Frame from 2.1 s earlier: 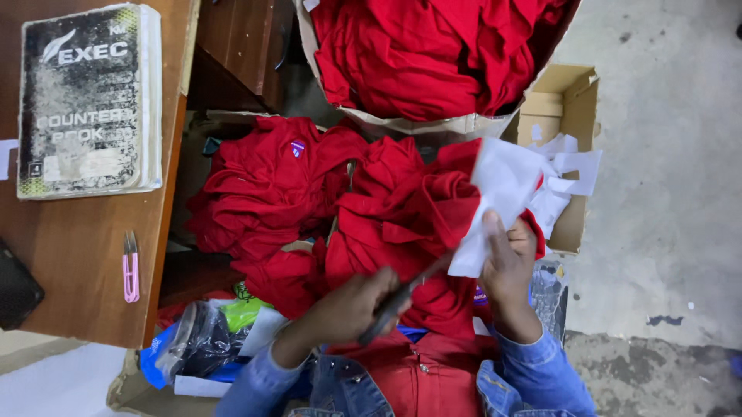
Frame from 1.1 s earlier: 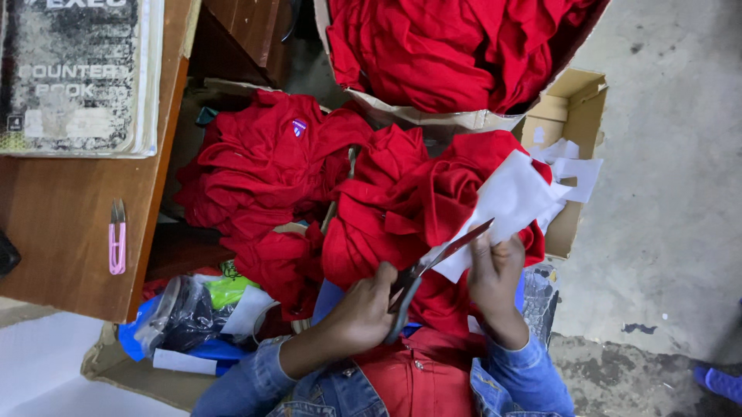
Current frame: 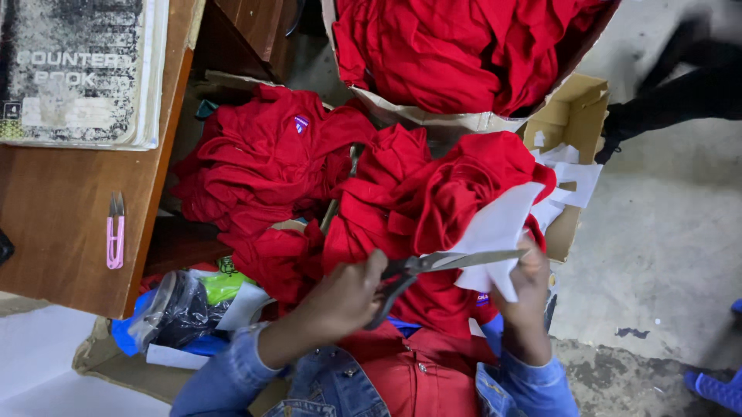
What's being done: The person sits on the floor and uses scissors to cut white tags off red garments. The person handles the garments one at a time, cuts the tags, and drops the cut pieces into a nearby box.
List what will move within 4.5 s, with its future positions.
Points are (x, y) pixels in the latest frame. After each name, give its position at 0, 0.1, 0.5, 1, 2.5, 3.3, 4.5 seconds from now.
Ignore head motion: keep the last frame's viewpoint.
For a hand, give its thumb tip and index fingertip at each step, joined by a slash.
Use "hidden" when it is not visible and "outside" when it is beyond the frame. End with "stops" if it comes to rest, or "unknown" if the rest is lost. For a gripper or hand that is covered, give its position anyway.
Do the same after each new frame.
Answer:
large black-handled scissors: (422, 265) (414, 267) (396, 270) (409, 279) (400, 283) (410, 280) (426, 226)
red polo shirt: (446, 197) (449, 198) (450, 197) (449, 197) (454, 196) (450, 197) (457, 210)
white backing tag: (496, 235) (492, 242) (492, 246) (490, 242) (525, 250) (488, 261) (431, 308)
left hand: (384, 296)/(380, 280) (366, 297)/(366, 273) (353, 283)/(356, 269) (376, 317)/(375, 288) (358, 309)/(356, 293) (382, 318)/(373, 301) (417, 272)/(405, 252)
right hand: (497, 257)/(493, 237) (498, 260)/(491, 239) (487, 253)/(487, 245) (480, 265)/(497, 302) (514, 266)/(508, 257) (467, 278)/(458, 272) (418, 281)/(409, 291)

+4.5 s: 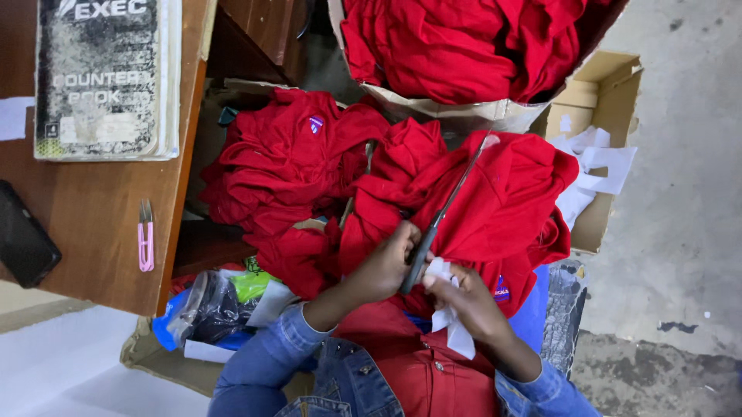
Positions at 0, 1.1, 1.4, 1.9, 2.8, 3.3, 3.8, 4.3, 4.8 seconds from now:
large black-handled scissors: (438, 220) (373, 320) (360, 322) (385, 291) (504, 149) (317, 48) (292, 122) (250, 139) (321, 157)
red polo shirt: (470, 203) (455, 198) (452, 200) (444, 199) (470, 202) (412, 100) (293, 144) (288, 151) (277, 151)
white backing tag: (448, 303) (444, 284) (444, 284) (427, 294) (528, 274) (549, 264) (513, 242) (530, 242) (586, 202)
left hand: (431, 267)/(419, 248) (343, 372)/(337, 347) (332, 352)/(331, 341) (351, 333)/(348, 315) (486, 195)/(467, 161) (332, 74)/(306, 48) (284, 162)/(260, 141) (253, 146)/(235, 160) (332, 177)/(310, 171)
right hand: (433, 276)/(424, 286) (443, 257)/(432, 263) (442, 259)/(435, 263) (420, 287)/(421, 290) (543, 244)/(537, 234) (573, 233)/(567, 225) (531, 208)/(526, 204) (549, 210)/(540, 204) (593, 190)/(590, 188)

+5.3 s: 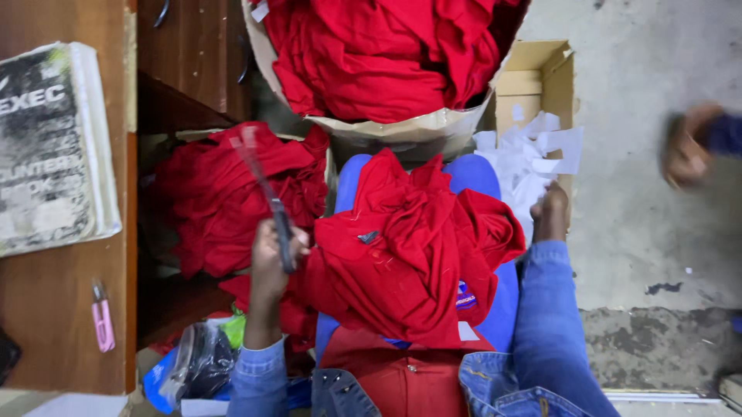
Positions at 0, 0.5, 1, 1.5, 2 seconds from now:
large black-handled scissors: (274, 203) (350, 239) (308, 218) (325, 217) (356, 237)
red polo shirt: (406, 249) (413, 254) (414, 259) (436, 241) (424, 245)
left hand: (306, 238)/(290, 229) (366, 278)/(352, 262) (342, 274)/(326, 252) (357, 262)/(337, 234) (355, 270)/(333, 251)
right hand: (552, 179)/(541, 184) (406, 288)/(406, 265) (400, 315)/(394, 297) (511, 226)/(504, 222) (503, 220)/(510, 217)

